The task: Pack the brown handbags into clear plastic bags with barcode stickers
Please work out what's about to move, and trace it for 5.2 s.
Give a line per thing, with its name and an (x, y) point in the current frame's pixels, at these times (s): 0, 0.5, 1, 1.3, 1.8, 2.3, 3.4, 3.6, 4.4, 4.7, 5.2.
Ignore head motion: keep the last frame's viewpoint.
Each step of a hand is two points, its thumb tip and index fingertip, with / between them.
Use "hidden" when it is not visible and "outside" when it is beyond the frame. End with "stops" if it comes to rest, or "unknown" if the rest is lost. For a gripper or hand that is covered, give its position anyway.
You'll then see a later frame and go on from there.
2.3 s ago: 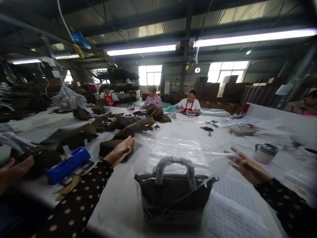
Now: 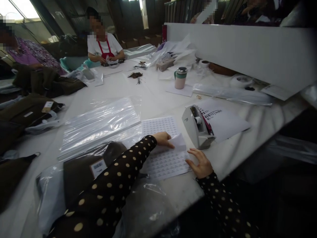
brown handbag: (82, 175) (82, 175) (82, 175) (82, 175) (82, 175) (82, 175) (82, 175) (82, 175) outside outside outside
clear plastic bag: (104, 195) (104, 195) (104, 195) (104, 195) (104, 195) (104, 195) (104, 195) (104, 195) hidden hidden outside
small barcode sticker: hidden hidden hidden (188, 157) (179, 160) (47, 205) (51, 184) hidden hidden hidden hidden
left hand: (174, 149)/(170, 145) (172, 145)/(173, 142) (171, 146)/(172, 143) (171, 146)/(171, 144) (133, 139)/(136, 130) outside (64, 230)/(50, 210) outside/(41, 219) unknown
right hand: (188, 160)/(188, 153) (188, 157)/(189, 151) (187, 157)/(186, 154) (188, 156)/(188, 157) (179, 161)/(180, 157) (31, 215)/(57, 181) (48, 188)/(54, 173) (52, 189)/(57, 167) unknown

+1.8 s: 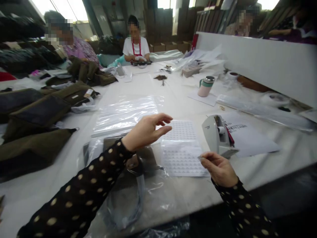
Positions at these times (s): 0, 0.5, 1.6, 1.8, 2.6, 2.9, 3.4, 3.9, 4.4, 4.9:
brown handbag: (130, 164) (130, 164) (130, 164) (130, 164) (93, 155) (73, 182) (78, 216) (88, 169) (108, 162) (108, 162)
clear plastic bag: (129, 184) (129, 184) (129, 184) (129, 184) (93, 194) (64, 175) (92, 192) (57, 156) (129, 164) (126, 177)
small barcode sticker: (201, 159) (100, 163) (90, 153) hidden hidden hidden hidden hidden hidden hidden
left hand: (170, 130)/(171, 123) (75, 196)/(78, 182) (101, 188)/(93, 170) (97, 193)/(88, 174) outside outside unknown
right hand: (201, 159)/(202, 157) (94, 166)/(105, 148) (88, 155)/(93, 145) (90, 156)/(96, 141) outside (22, 73)/(67, 106) (149, 138)/(149, 134) (127, 55)/(135, 63) (171, 191)/(171, 182) outside

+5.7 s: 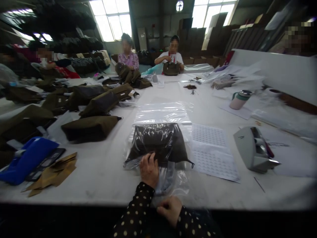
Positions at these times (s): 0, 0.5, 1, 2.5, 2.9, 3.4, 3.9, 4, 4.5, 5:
brown handbag: (158, 144) (158, 144) (158, 144) (158, 144) (158, 144) (158, 144) (155, 148) (156, 148) (150, 147) (149, 151)
clear plastic bag: (161, 162) (157, 154) (158, 152) (156, 158) (155, 159) (162, 165) (153, 160) (154, 159) (151, 158) (149, 161)
left hand: (155, 160)/(154, 154) (156, 158)/(156, 150) (155, 158)/(154, 149) (151, 161)/(141, 153) (154, 190)/(158, 182) (165, 210)/(168, 204) (150, 188)/(151, 174) (153, 177)/(150, 164) (153, 174)/(148, 161) (137, 179)/(134, 170)
right hand: (158, 213)/(156, 214) (293, 153)/(289, 155) (269, 163)/(269, 173) (149, 153)/(147, 143) (198, 156)/(191, 162) (193, 169)/(189, 163) (169, 170)/(177, 156) (170, 170)/(178, 156) (148, 165)/(155, 164) (166, 134)/(169, 130)

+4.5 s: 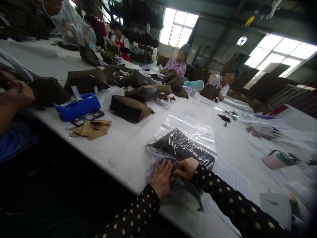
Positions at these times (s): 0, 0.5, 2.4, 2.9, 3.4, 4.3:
brown handbag: (130, 108) (130, 108) (126, 114) (137, 126) (149, 138) (167, 176)
left hand: (173, 179)/(174, 165) (162, 176)/(163, 166) (161, 115)/(161, 113) unknown
right hand: (177, 170)/(183, 172) (209, 152)/(211, 150) unknown

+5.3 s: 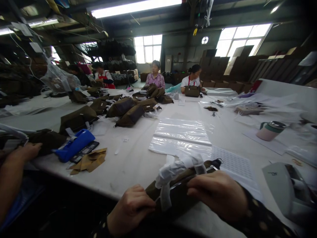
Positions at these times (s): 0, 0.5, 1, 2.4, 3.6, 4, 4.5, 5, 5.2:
brown handbag: (178, 192) (176, 176) (184, 205) (179, 196) (178, 181) (180, 178) stops
left hand: (153, 208)/(158, 210) (147, 192)/(152, 174) (179, 222)/(185, 211) (163, 192)/(156, 178) (162, 182)/(162, 164) (164, 181)/(175, 174) (169, 185)/(174, 174) (176, 165)/(179, 154) (177, 159)/(178, 150)
right hand: (190, 188)/(188, 187) (185, 152)/(182, 149) outside (206, 179)/(202, 183) (202, 177)/(200, 165) (208, 169)/(202, 173) (219, 184)/(210, 179) (196, 160)/(191, 152) (185, 159)/(188, 151)

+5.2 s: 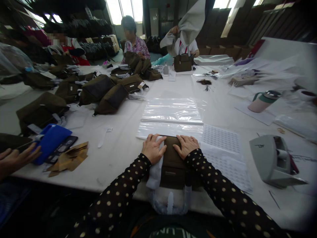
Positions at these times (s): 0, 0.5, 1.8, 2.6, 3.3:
clear plastic bag: (172, 118) (172, 118) (173, 112) (171, 108) (172, 111)
left hand: (165, 148)/(166, 138) (164, 149)/(164, 138) (159, 116)/(157, 118) (160, 122)/(163, 118) (153, 125)/(153, 127)
right hand: (175, 146)/(177, 136) (173, 147)/(175, 136) (179, 126)/(177, 125) (178, 119)/(178, 121) (185, 128)/(186, 129)

